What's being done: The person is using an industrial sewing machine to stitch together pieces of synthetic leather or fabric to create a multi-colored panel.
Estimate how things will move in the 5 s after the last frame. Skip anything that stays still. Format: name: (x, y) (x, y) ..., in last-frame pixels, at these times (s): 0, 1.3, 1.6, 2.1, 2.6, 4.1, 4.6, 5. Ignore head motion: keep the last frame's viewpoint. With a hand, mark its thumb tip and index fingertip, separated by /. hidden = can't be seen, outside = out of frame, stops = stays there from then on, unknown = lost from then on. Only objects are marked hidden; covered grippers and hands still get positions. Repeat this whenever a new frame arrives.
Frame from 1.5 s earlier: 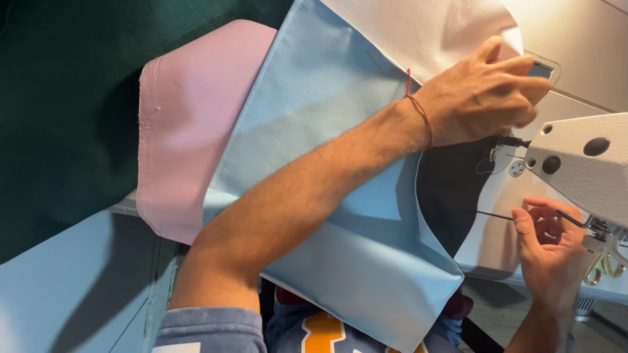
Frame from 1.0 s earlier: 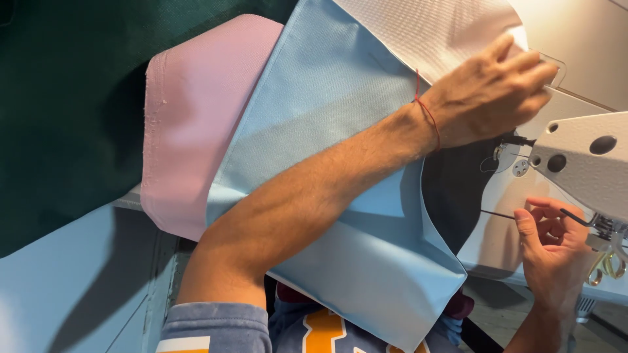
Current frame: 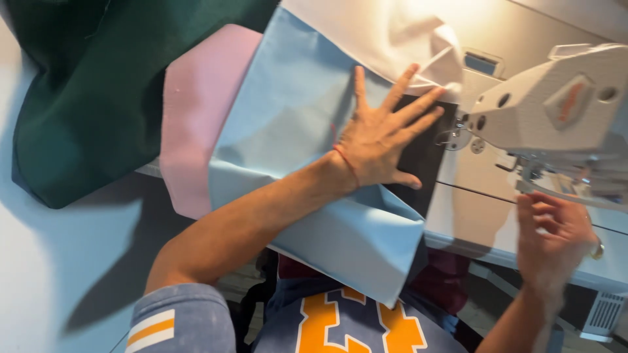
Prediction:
multi-colored fabric panel (blue, white, black, pink): (319, 137) (269, 125) (266, 131) (260, 123) (264, 125) (255, 131) (270, 126) (256, 134)
gold-handled scissors: (595, 245) (410, 229) (410, 150) (477, 79) (458, 215) (553, 204) stops
left hand: (416, 191)/(438, 110) (364, 74)/(363, 65) (360, 74)/(358, 65) (358, 70)/(356, 61) (357, 71)/(352, 67) (356, 68)/(355, 63) (367, 77)/(374, 61) (432, 138)/(432, 117)
right hand: (518, 198)/(527, 196) (436, 241)/(399, 243) (451, 159)/(388, 170) (533, 110)/(438, 100) (453, 255)/(454, 232) (487, 103)/(473, 104) unknown

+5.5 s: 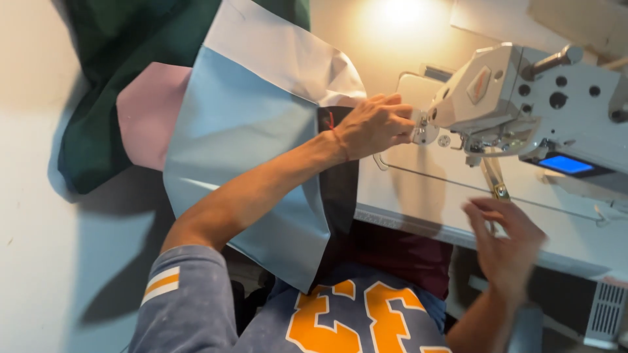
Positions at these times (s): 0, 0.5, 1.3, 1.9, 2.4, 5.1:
left hand: (413, 145)/(405, 137) (392, 184)/(393, 177) (410, 185)/(437, 174) (398, 146)/(392, 146) (403, 141)/(394, 135) (407, 131)/(396, 131)
right hand: (468, 204)/(475, 201) (411, 146)/(411, 145) (410, 186)/(411, 176) (420, 169)/(425, 167) (438, 174)/(464, 166) unknown

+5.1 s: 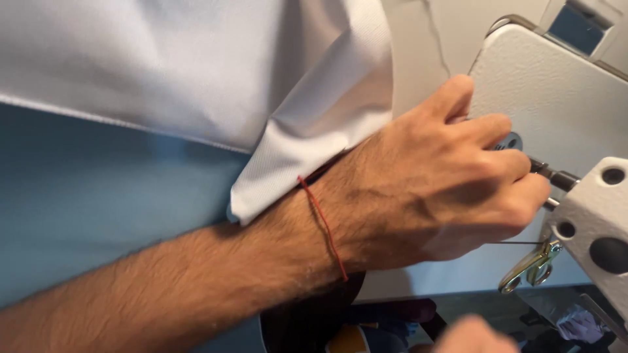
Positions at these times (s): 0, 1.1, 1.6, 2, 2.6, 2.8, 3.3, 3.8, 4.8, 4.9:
left hand: (524, 208)/(490, 188) (513, 204)/(477, 194) (536, 227)/(491, 185) (536, 235)/(502, 178) (532, 222)/(500, 174) (532, 222)/(499, 173) (504, 214)/(485, 178) (514, 209)/(507, 192) (505, 181)/(483, 163) (508, 160)/(492, 145)

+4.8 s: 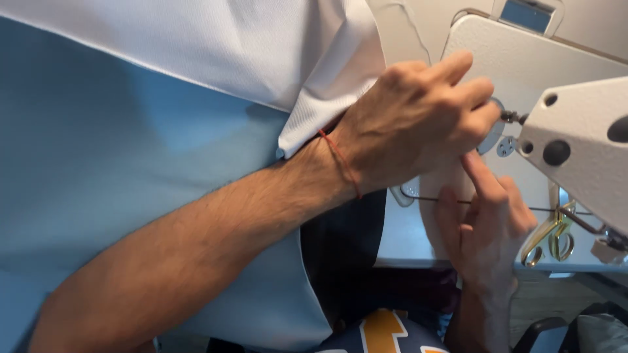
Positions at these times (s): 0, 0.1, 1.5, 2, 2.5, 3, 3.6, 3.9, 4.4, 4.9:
multi-colored fabric panel (blue, white, black, pink): (186, 137) (186, 137) (186, 137) (212, 133) (263, 129) (275, 137) (274, 131) (279, 134) (282, 130) (283, 130)
left hand: (482, 129)/(462, 119) (480, 113)/(465, 104) (450, 108)/(497, 38) (367, 144)/(396, 116) (519, 259)/(582, 278) (433, 181)/(482, 175) (431, 161)/(476, 148) (464, 181)/(489, 144) (472, 159)/(479, 120) (471, 158)/(476, 123)
right hand: (445, 185)/(475, 157) (445, 180)/(468, 150) (385, 263)/(402, 231) (399, 275)/(422, 241) (401, 243)/(398, 247) (410, 261)/(401, 249) (396, 261)/(391, 269) (404, 259)/(402, 273) (411, 257)/(405, 255) (411, 255)/(405, 252)

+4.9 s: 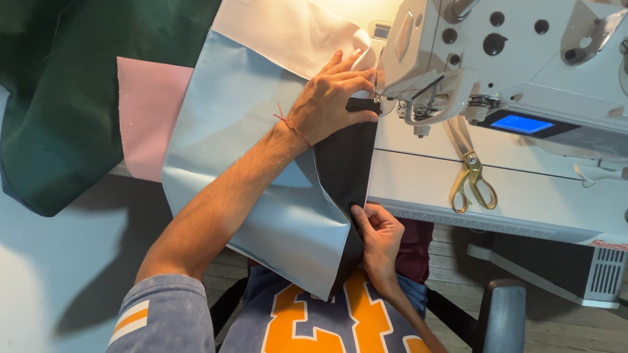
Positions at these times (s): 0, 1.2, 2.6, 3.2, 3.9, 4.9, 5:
left hand: (374, 121)/(369, 96) (372, 122)/(368, 96) (373, 120)/(368, 96) (373, 120)/(368, 95) (373, 119)/(370, 94) (363, 145)/(368, 114) (354, 151)/(357, 133)
right hand: (356, 210)/(353, 209) (355, 210)/(351, 209) (519, 190)/(571, 173) (519, 194)/(553, 178) (460, 209)/(464, 205) (347, 219)/(342, 221) (347, 219)/(345, 224)

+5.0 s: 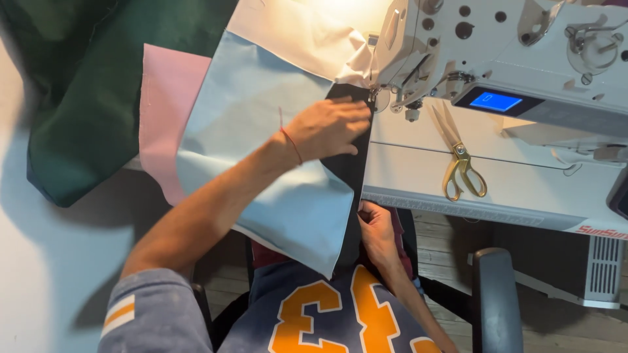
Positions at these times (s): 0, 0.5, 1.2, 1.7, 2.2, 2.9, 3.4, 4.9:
multi-colored fabric panel (blue, white, black, pink): (272, 127) (271, 125) (276, 121) (278, 121) (281, 116) (282, 112) (278, 112) (277, 136)
left hand: (352, 141)/(354, 124) (348, 160)/(360, 108) (351, 153)/(365, 101) (354, 146)/(366, 97) (354, 141)/(367, 94) (356, 173)/(358, 131) (362, 169)/(343, 149) (336, 190)/(333, 191)
right hand: (349, 209)/(346, 214) (349, 216)/(345, 220) (353, 218)/(343, 216) (356, 215)/(345, 215) (358, 211)/(349, 212) (361, 209)/(349, 208) (339, 213)/(335, 205) (342, 225)/(332, 225)

